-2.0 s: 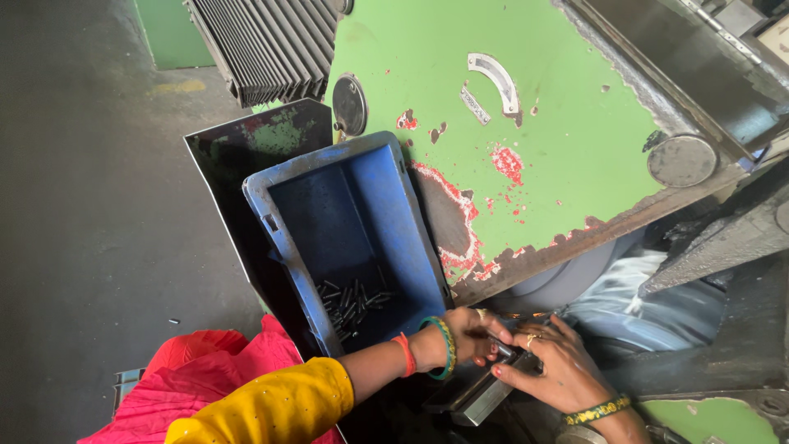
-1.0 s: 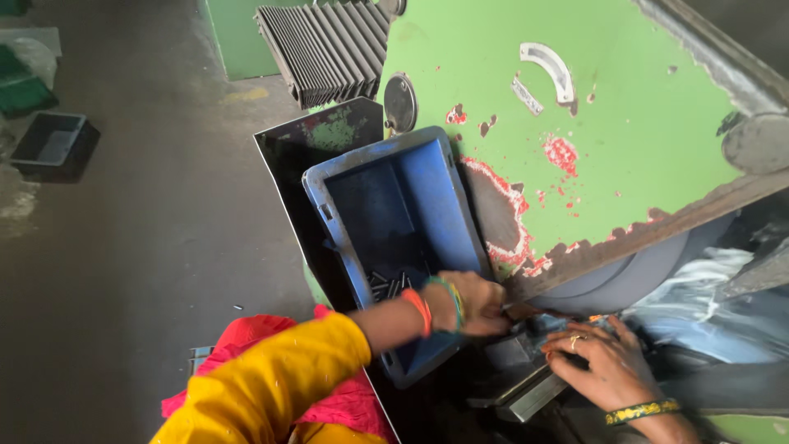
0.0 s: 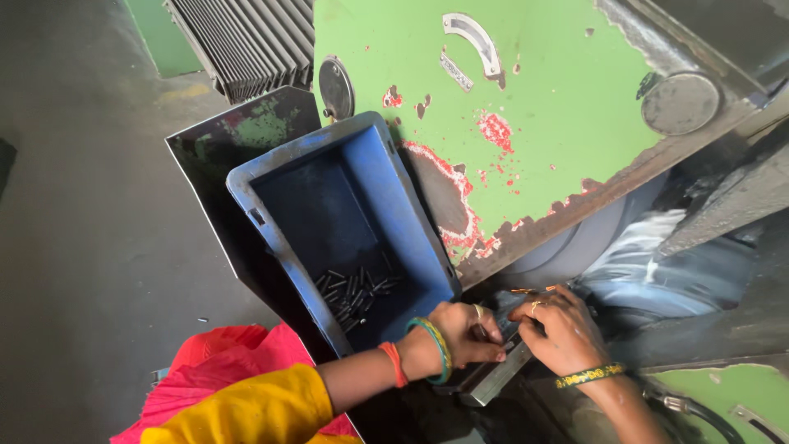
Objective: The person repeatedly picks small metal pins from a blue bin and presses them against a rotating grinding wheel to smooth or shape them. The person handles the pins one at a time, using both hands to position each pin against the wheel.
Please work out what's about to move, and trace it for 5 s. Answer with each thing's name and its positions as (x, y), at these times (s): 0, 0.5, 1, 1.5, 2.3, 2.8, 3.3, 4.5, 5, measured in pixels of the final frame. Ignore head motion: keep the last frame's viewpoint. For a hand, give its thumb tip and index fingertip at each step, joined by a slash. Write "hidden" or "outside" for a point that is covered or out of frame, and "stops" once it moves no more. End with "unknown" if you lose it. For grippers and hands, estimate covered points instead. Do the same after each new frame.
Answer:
left hand: (501, 356)/(496, 341) (403, 305)/(413, 298) (426, 301)/(421, 296) (499, 338)/(509, 330) (314, 153)/(316, 136) (316, 154)/(312, 130) (373, 301)/(368, 295) (365, 305)/(371, 300) (406, 229)/(412, 217)
right hand: (524, 322)/(518, 319) (515, 337)/(509, 327) (517, 328)/(515, 318) (515, 325)/(509, 319) (506, 334)/(499, 320) (504, 340)/(497, 324) (514, 335)/(506, 315) (531, 325)/(524, 316) (528, 322)/(523, 312)

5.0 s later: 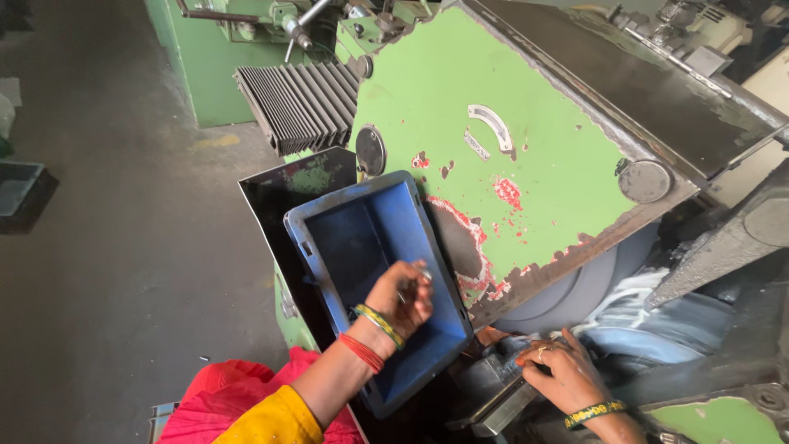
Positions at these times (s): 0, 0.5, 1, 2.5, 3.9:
small metal pins: (417, 281) (491, 359) (481, 367) (506, 381) hidden
left hand: (424, 273)/(429, 265) (509, 389)/(504, 368) (482, 379)/(488, 356) (496, 376)/(501, 363) (452, 362)/(450, 358)
right hand: (526, 368)/(521, 360) (526, 364)/(516, 357) (519, 379)/(512, 370) (515, 382)/(506, 361) (515, 374)/(512, 365)

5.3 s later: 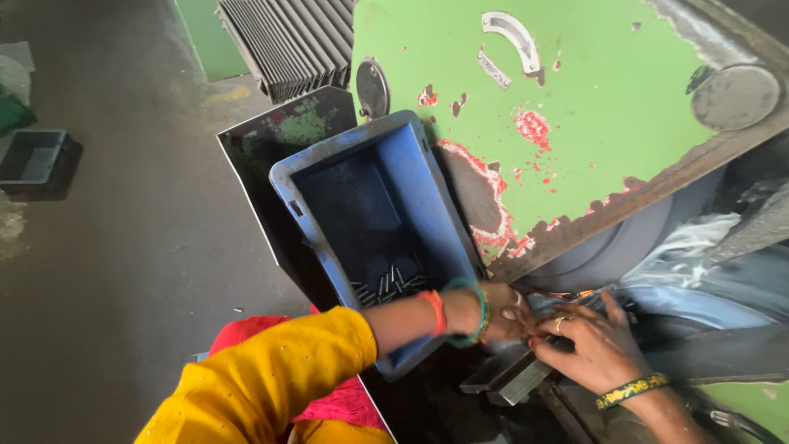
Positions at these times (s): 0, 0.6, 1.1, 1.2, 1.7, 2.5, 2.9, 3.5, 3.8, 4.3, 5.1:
small metal pins: hidden hidden hidden hidden hidden hidden hidden hidden (486, 325) (532, 339) (518, 360)
left hand: (518, 324)/(516, 324) (399, 306)/(399, 301) (406, 302)/(406, 294) (428, 299)/(426, 291) (527, 342)/(536, 335) (401, 294)/(414, 288) (401, 287)/(412, 280) (414, 293)/(427, 275) (480, 317)/(493, 313) (541, 346)/(535, 328) (504, 366)/(512, 361)
right hand: (537, 350)/(536, 329) (535, 342)/(535, 327) (546, 342)/(543, 327) (550, 342)/(545, 328) (534, 342)/(534, 324) (539, 335)/(536, 322) (541, 336)/(538, 323) (552, 334)/(545, 323) (551, 332)/(545, 319) (553, 328)/(546, 313) (537, 344)/(527, 331)

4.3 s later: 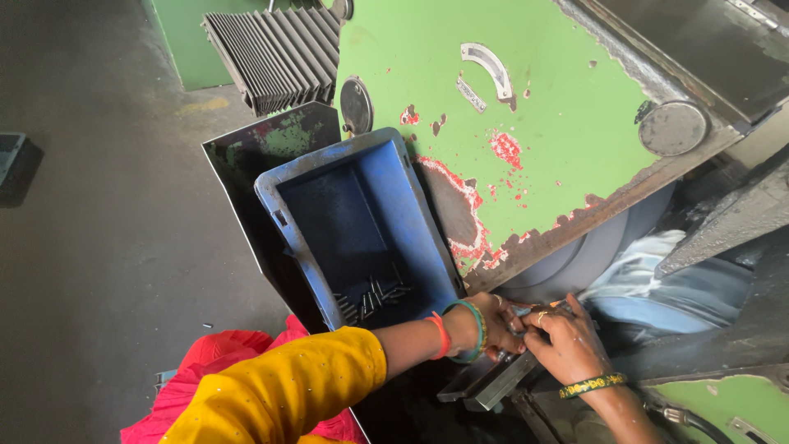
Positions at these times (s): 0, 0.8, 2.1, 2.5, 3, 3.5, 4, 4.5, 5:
small metal pins: (510, 345) (497, 364) hidden hidden hidden hidden hidden hidden hidden
left hand: (519, 351)/(513, 335) (485, 370)/(492, 365) (377, 323)/(375, 314) (376, 320)/(376, 311) (430, 321)/(428, 316) (509, 344)/(515, 346) (395, 305)/(407, 298) (388, 301)/(396, 293) (379, 307)/(381, 300)
right hand: (529, 335)/(523, 321) (515, 349)/(505, 337) (509, 350)/(508, 333) (515, 350)/(513, 337) (523, 352)/(516, 338) (515, 349)/(514, 333) stops

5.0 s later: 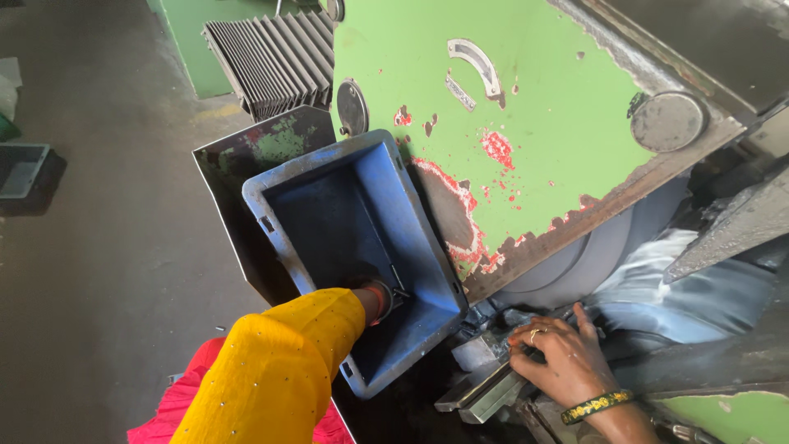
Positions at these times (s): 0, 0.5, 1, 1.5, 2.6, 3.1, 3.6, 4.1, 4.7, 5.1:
small metal pins: hidden (440, 301) (492, 341) (488, 356) (496, 372) hidden hidden hidden hidden hidden
left hand: (381, 313)/(384, 306) (441, 313)/(440, 316) (507, 366)/(503, 351) (482, 371)/(493, 357) (483, 379)/(494, 367) (391, 310)/(406, 302) (406, 294)/(399, 290) (400, 312)/(396, 307) (407, 314)/(407, 307) (476, 385)/(479, 358)

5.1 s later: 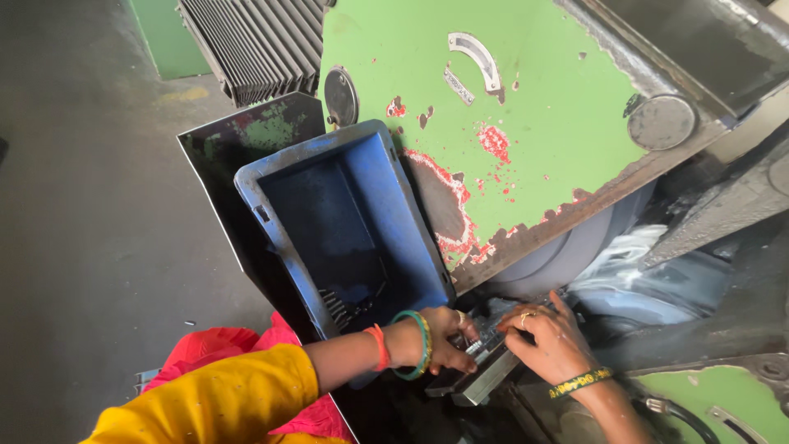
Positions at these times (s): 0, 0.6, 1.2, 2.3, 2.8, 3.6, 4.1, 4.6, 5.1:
small metal pins: hidden hidden hidden hidden hidden hidden hidden (481, 340) (483, 356)
left hand: (474, 369)/(474, 344) (474, 349)/(483, 344) (471, 351)/(491, 345) (477, 323)/(476, 307) (352, 308)/(344, 302) (352, 315)/(343, 309) (392, 317)/(382, 313) (492, 356)/(482, 339) (470, 360)/(480, 352)
right hand: (510, 338)/(503, 327) (498, 352)/(494, 334) (491, 356)/(492, 335) (496, 353)/(495, 337) (492, 341)/(490, 326) (495, 341)/(493, 327) (500, 344)/(496, 331) (509, 336)/(502, 326) (502, 350)/(497, 339)

